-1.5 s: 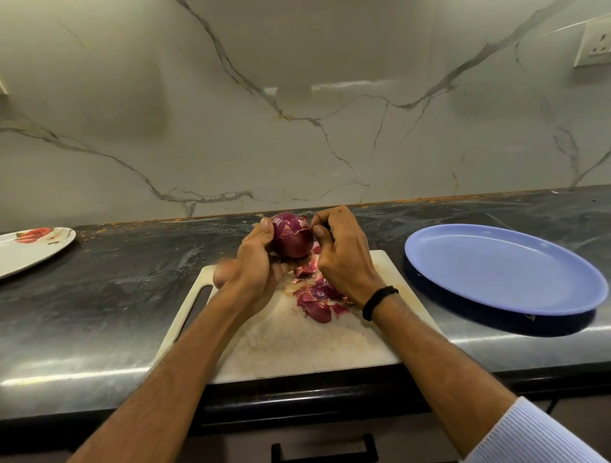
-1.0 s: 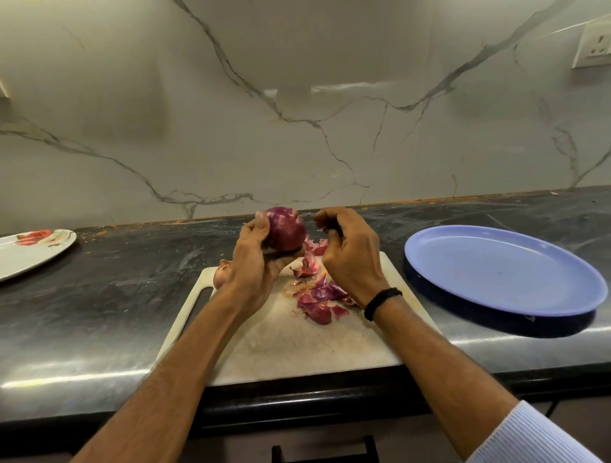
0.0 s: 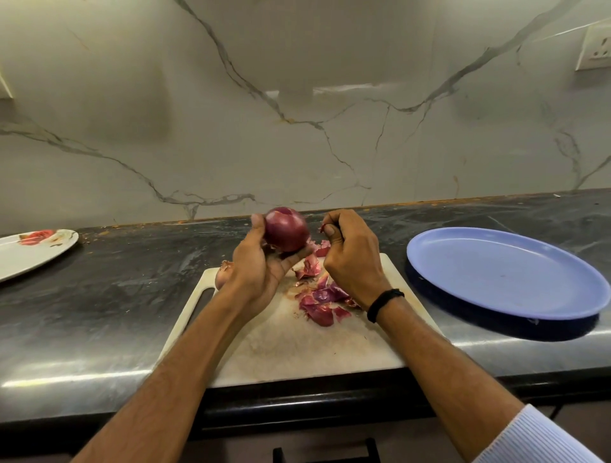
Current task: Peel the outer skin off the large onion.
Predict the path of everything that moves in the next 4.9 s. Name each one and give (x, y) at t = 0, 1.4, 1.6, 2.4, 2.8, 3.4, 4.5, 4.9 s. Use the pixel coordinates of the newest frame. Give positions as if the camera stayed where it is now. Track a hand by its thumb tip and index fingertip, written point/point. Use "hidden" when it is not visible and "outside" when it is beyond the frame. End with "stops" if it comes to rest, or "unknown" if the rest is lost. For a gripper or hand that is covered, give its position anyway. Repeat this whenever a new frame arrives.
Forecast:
large red onion: (285, 230) (289, 233) (290, 233) (294, 233) (292, 230) (286, 234) (269, 225) (286, 234)
left hand: (260, 216)/(282, 221) (286, 218)/(277, 217) (286, 218)/(275, 217) (276, 213)/(295, 224) (277, 209)/(282, 222) (286, 215)/(286, 221) (237, 201)/(270, 223) (270, 210)/(286, 215)
right hand: (334, 231)/(325, 231) (305, 241)/(312, 236) (308, 235)/(311, 218) (320, 234)/(313, 231) (306, 239)/(308, 204) (310, 239)/(310, 232) (320, 230)/(324, 233) (306, 229)/(314, 216)

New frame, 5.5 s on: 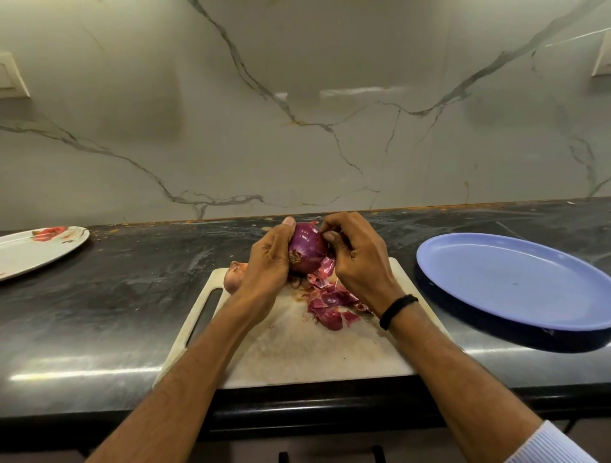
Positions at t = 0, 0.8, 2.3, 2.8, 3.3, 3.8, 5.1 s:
large red onion: (305, 247) (292, 238) (292, 239) (289, 240) (299, 244) (294, 243) (299, 247)
left hand: (290, 218)/(306, 236) (269, 209)/(290, 228) (271, 208)/(298, 234) (270, 207)/(285, 214) (287, 212)/(304, 223) (283, 214)/(299, 224) (291, 215)/(305, 224)
right hand: (333, 234)/(325, 230) (332, 239)/(325, 227) (326, 241)/(324, 241) (326, 240)/(329, 228) (295, 272)/(313, 222) (295, 266)/(310, 228) (302, 265)/(312, 227)

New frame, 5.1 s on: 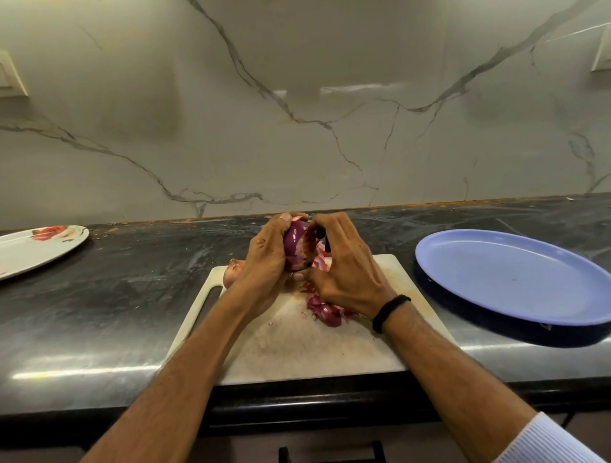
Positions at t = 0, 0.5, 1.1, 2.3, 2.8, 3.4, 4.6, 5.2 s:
left hand: (290, 212)/(304, 222) (295, 216)/(311, 220) (282, 214)/(297, 217) (262, 204)/(299, 224) (253, 204)/(293, 227) (266, 203)/(294, 227) (282, 203)/(308, 225) (285, 205)/(299, 225)
right hand: (301, 262)/(311, 225) (298, 264)/(310, 234) (315, 242)/(318, 238) (335, 234)/(334, 232) (317, 237)/(320, 228) (312, 250)/(320, 230) (303, 250)/(314, 228) (308, 253)/(312, 221)

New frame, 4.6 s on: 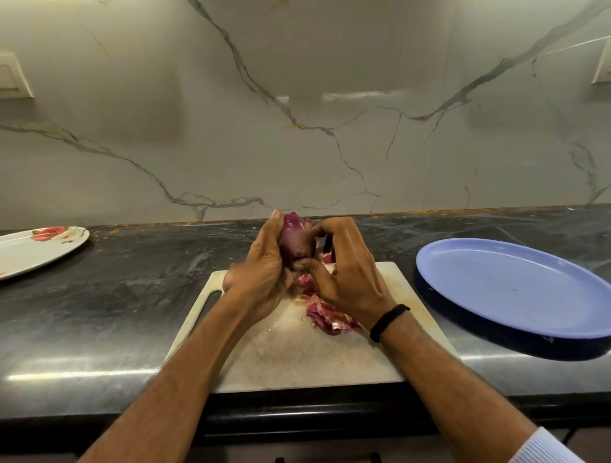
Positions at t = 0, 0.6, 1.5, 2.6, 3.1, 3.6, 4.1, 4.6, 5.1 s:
large red onion: (295, 240) (297, 242) (298, 242) (284, 235) (281, 237) (295, 239) (292, 241) (284, 235) (295, 241)
left hand: (283, 209)/(309, 231) (286, 211)/(300, 231) (285, 215)/(295, 226) (265, 207)/(280, 225) (257, 204)/(282, 228) (286, 215)/(283, 233) (297, 220)/(280, 229) (268, 209)/(295, 239) (300, 222)/(283, 229)
right hand: (303, 257)/(315, 235) (308, 260)/(313, 228) (334, 235)/(329, 240) (324, 247)/(320, 247) (324, 245)/(322, 230) (301, 254)/(313, 241) (313, 253)/(313, 252) (309, 259)/(316, 248) (310, 248)/(316, 250)

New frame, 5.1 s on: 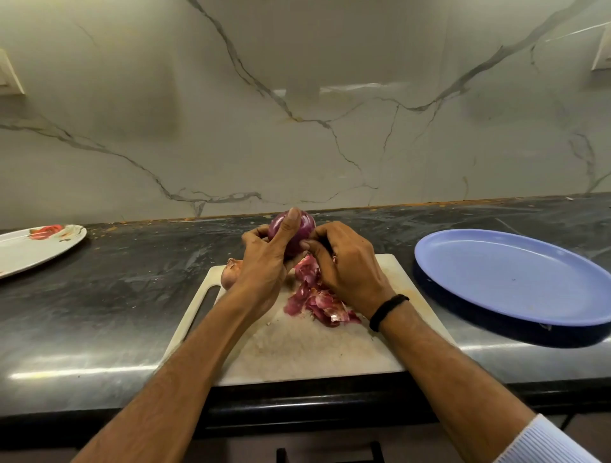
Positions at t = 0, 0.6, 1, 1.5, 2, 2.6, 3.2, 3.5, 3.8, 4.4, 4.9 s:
large red onion: (292, 234) (290, 231) (295, 232) (300, 235) (293, 232) (297, 233) (302, 233) (303, 238) (304, 232) (298, 233) (305, 237)
left hand: (297, 215)/(280, 222) (276, 205)/(299, 224) (287, 208)/(302, 226) (295, 214)/(309, 228) (283, 206)/(288, 224) (297, 217)/(292, 218) (307, 228)/(295, 221) (310, 229)/(297, 227) (293, 209)/(298, 220) (283, 207)/(289, 222) (295, 214)/(297, 223)
right hand: (308, 241)/(313, 243) (309, 242)/(313, 233) (315, 237)/(317, 229) (322, 242)/(318, 234) (325, 232)/(318, 225) (319, 234)/(317, 227) (334, 235)/(329, 236) (331, 237)/(326, 241) (324, 238)/(326, 236) (319, 235)/(320, 224) (332, 231)/(327, 230)

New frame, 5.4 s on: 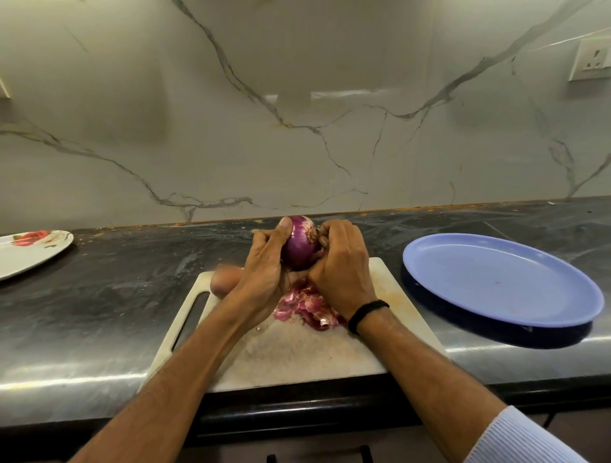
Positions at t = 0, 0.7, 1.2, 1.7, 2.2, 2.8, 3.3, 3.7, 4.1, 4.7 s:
large red onion: (299, 242) (285, 235) (285, 240) (286, 243) (286, 244) (284, 244) (281, 244) (285, 243) (278, 241) (280, 241)
left hand: (289, 222)/(292, 228) (276, 218)/(285, 217) (264, 218)/(286, 218) (268, 217)/(288, 224) (264, 214)/(292, 229) (264, 215)/(296, 235) (262, 210)/(283, 228) (262, 211)/(283, 226) (254, 209)/(275, 227) (262, 211)/(266, 235)
right hand: (318, 245)/(319, 240) (315, 235)/(318, 231) (283, 262)/(298, 225) (281, 264)/(293, 227) (282, 261)/(298, 226) (288, 256)/(300, 252) (303, 241)/(304, 222) (322, 242)/(312, 237) (301, 250)/(302, 229) (294, 254)/(300, 245)

